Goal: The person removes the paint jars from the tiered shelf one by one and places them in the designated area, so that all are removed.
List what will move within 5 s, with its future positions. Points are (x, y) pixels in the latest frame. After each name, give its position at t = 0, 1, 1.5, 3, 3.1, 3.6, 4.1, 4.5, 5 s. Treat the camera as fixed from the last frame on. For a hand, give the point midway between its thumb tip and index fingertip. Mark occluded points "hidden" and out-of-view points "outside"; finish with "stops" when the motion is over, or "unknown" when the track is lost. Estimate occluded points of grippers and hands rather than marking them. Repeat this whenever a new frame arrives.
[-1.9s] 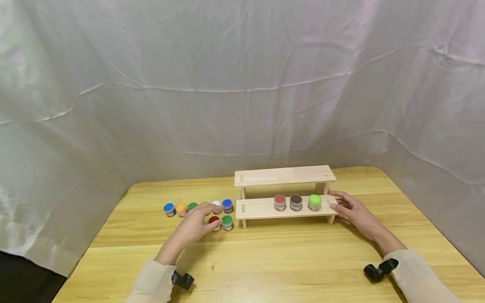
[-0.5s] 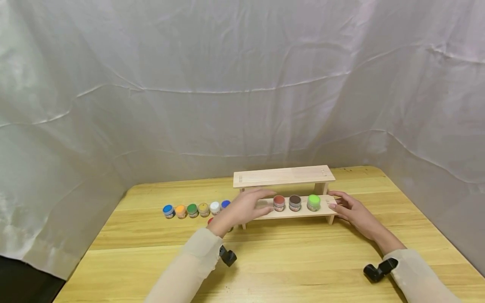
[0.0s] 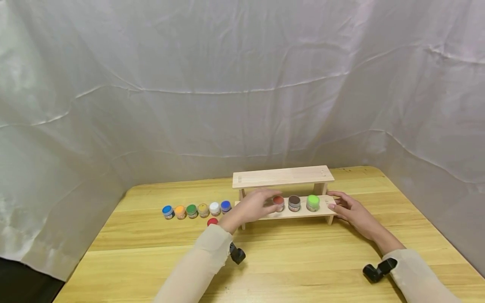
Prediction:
reddish-brown-lidded paint jar: (278, 203) (265, 211) (246, 211) (196, 216) (196, 217) (199, 224) (200, 225) (200, 228) hidden
left hand: (283, 200) (270, 211) (252, 212) (202, 214) (202, 216) (205, 222) (205, 222) (210, 213) (229, 209)

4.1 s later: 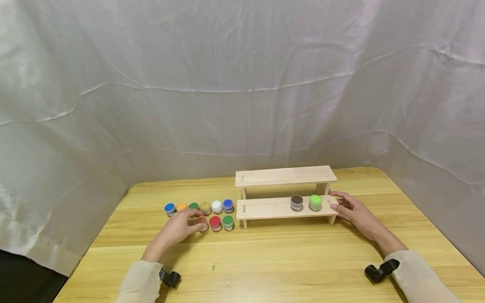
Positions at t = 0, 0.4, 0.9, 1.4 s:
left hand: (207, 220) (213, 211) (232, 208) (258, 205)

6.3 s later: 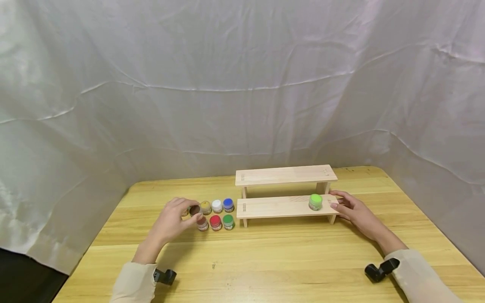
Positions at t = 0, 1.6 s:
dark brown-lidded paint jar: (195, 211) (189, 224)
left hand: (202, 210) (195, 218)

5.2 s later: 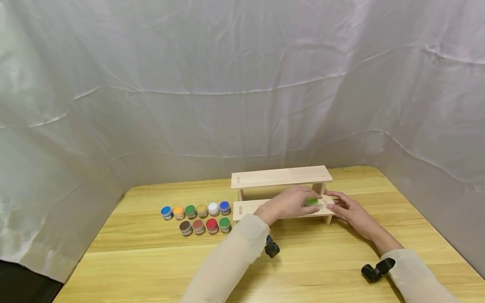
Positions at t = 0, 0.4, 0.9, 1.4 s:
lime green-lidded paint jar: (311, 202) (307, 203) (301, 206) (283, 206)
left hand: (322, 203) (315, 203) (308, 206) (291, 204)

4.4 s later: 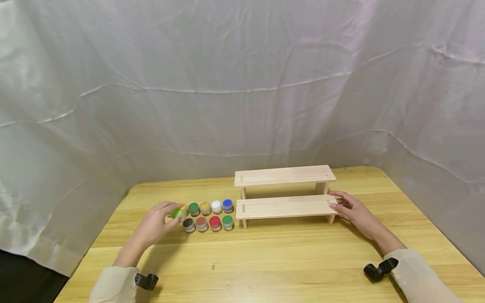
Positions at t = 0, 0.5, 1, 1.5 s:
lime green-lidded paint jar: (178, 215) (173, 221) (175, 225) (176, 224)
left hand: (185, 212) (180, 218) stops

